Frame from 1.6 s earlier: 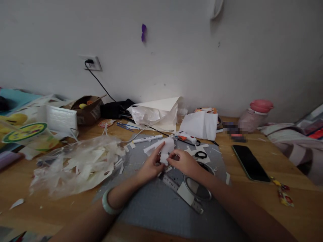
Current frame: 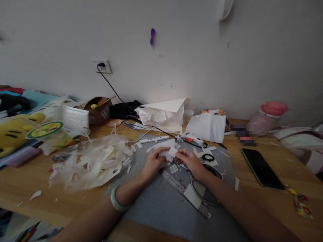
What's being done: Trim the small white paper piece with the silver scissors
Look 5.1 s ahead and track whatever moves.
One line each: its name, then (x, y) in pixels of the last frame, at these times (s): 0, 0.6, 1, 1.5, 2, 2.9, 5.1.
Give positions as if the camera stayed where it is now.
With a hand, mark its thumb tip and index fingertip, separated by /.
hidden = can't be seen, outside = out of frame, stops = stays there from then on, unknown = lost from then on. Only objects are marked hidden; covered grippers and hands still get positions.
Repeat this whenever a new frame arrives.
large silver scissors: (194, 180) (194, 180) (194, 180) (194, 180) (194, 180) (194, 180) (207, 168)
small white paper cutout: (173, 153) (173, 154) (172, 157) (172, 159) (172, 160) (170, 161) hidden
left hand: (166, 158)/(170, 150) (168, 163)/(171, 146) (171, 156)/(171, 151) (171, 158)/(170, 152) (172, 158)/(170, 154) (172, 158)/(171, 157) (166, 152)/(166, 143)
right hand: (174, 154)/(176, 156) (175, 155)/(178, 158) (174, 155)/(178, 158) (173, 153)/(175, 159) (175, 152)/(176, 158) (174, 155)/(175, 161) (216, 176)/(196, 181)

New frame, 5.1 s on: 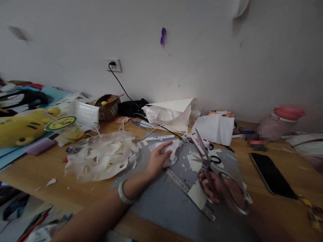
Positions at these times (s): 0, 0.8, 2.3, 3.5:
large silver scissors: (213, 170) (200, 169) (204, 172) (232, 154)
white paper sheet: (170, 150) (171, 149) (177, 155) (172, 143)
left hand: (172, 151)/(172, 142) (178, 161)/(184, 151) (180, 161)/(181, 148) (170, 152)/(174, 150)
right hand: (223, 178)/(202, 183) (212, 185)/(192, 183) (220, 180)/(198, 180) (244, 166)/(222, 160)

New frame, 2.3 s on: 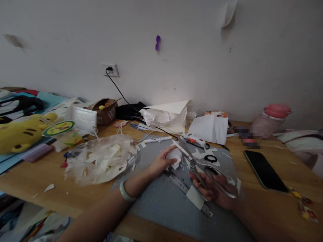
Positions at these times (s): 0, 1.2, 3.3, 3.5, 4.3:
large silver scissors: (200, 170) (225, 152) hidden (202, 167) (201, 166)
white paper sheet: (174, 155) (169, 144) hidden (167, 144) (165, 144)
left hand: (177, 161)/(178, 148) (167, 153)/(171, 151) unknown
right hand: (215, 177)/(194, 178) (236, 162)/(216, 158) unknown

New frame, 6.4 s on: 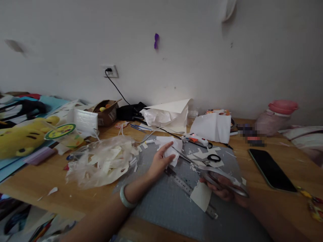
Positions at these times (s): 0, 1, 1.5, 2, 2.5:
right hand: (219, 180)/(203, 180) (216, 180)/(203, 181) (216, 179)/(204, 180) (216, 182)/(204, 182) (213, 185)/(203, 182)

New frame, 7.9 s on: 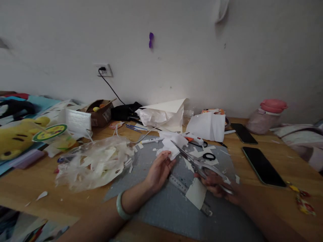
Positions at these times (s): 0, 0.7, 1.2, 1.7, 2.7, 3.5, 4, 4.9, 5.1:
large silver scissors: (199, 166) (198, 169) (197, 171) (196, 171) (196, 171) (196, 172) (196, 172) (197, 168) (198, 168)
left hand: (169, 154)/(168, 153) (170, 154)/(167, 153) (168, 153)/(165, 147) (169, 153)/(164, 143) (171, 156)/(167, 140) (170, 163)/(173, 142) (169, 158)/(169, 141) (170, 151)/(169, 153) (169, 150)/(168, 154)

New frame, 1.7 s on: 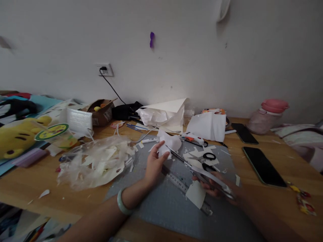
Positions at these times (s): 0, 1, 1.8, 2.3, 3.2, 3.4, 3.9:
white paper sheet: (170, 143) (170, 143) (175, 147) (176, 147) stops
left hand: (169, 152)/(164, 142) (171, 155)/(168, 140) (170, 163)/(173, 142) (169, 157)/(169, 141) (170, 150)/(169, 153) (170, 149)/(168, 154) (171, 152)/(169, 153)
right hand: (208, 179)/(198, 183) (204, 185)/(195, 180) unknown

